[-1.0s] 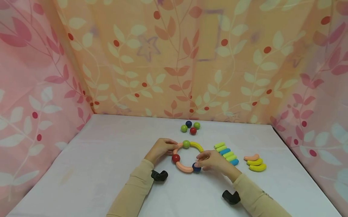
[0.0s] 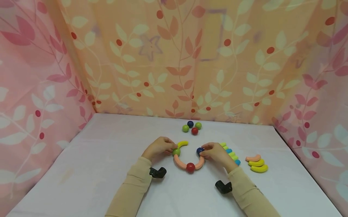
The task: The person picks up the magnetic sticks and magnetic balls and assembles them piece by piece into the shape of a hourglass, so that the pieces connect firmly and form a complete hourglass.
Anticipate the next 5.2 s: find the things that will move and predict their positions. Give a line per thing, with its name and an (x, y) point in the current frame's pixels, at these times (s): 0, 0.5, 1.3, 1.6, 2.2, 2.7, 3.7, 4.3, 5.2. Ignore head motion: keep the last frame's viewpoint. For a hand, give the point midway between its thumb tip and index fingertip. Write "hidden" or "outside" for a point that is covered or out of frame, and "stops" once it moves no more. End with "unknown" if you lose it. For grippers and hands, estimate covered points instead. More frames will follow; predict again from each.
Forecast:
lime straight magnetic stick: (223, 145) (223, 145) (223, 145) (223, 145) (223, 145) (223, 145) (223, 145) (219, 144) (217, 139)
right hand: (200, 151) (197, 150) (193, 149) (192, 148) (198, 152) (197, 147) (222, 141) (219, 142) (216, 140)

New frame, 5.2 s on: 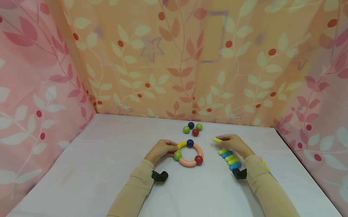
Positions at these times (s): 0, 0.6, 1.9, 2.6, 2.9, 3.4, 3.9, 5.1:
lime straight magnetic stick: (218, 140) (199, 138) (191, 138) stops
right hand: (217, 141) (198, 138) (190, 139) (209, 137) (217, 139) (222, 144) (225, 147) (221, 148)

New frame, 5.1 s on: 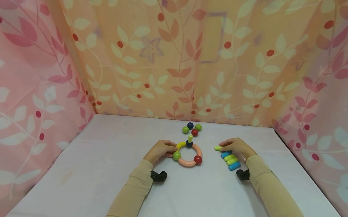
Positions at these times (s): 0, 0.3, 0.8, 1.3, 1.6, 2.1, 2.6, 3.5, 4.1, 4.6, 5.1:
yellow curved magnetic stick: (181, 145) (180, 147) (179, 149) (177, 147) (177, 147) (177, 147) (177, 147) (176, 158) (177, 159) stops
lime straight magnetic stick: (190, 139) (189, 139) (188, 140) (186, 139) (185, 138) (186, 138) (185, 138) (182, 142) stops
lime straight magnetic stick: (220, 148) (220, 148) (217, 145) (206, 143) (202, 143) (199, 146) (199, 148) (200, 149) (198, 146) stops
right hand: (220, 148) (220, 149) (217, 147) (206, 143) (202, 143) (198, 147) (198, 148) (200, 156) (200, 153) (201, 150) (218, 143)

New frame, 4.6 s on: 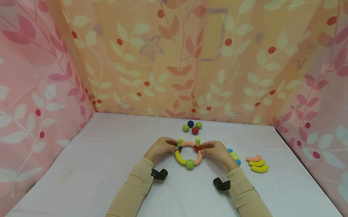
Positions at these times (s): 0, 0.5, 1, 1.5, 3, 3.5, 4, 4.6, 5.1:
blue straight magnetic stick: (229, 151) (229, 151) (229, 151) (224, 152) (200, 150) (190, 154) (190, 155) (194, 152) (195, 152)
right hand: (201, 149) (218, 141) (228, 147) (225, 149) (200, 150) (191, 154) (201, 154) (200, 146) (194, 150)

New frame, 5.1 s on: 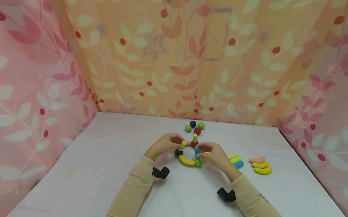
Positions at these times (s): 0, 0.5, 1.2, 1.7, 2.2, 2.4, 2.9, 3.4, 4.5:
left hand: (184, 146) (186, 146) (189, 142) (190, 142) (191, 146) (191, 146) (191, 145) (191, 146) (183, 151)
right hand: (196, 151) (196, 149) (195, 141) (195, 142) (195, 144) (195, 144) (196, 144) (196, 145) (204, 150)

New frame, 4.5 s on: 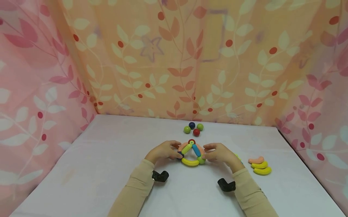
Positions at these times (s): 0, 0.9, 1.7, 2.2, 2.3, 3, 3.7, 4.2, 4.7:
red magnetic ball: (196, 133) (196, 133) (194, 135) (192, 140) stops
right hand: (202, 151) (194, 132) (194, 134) (192, 138) (192, 138) (192, 141) (201, 156) (204, 152) (224, 145)

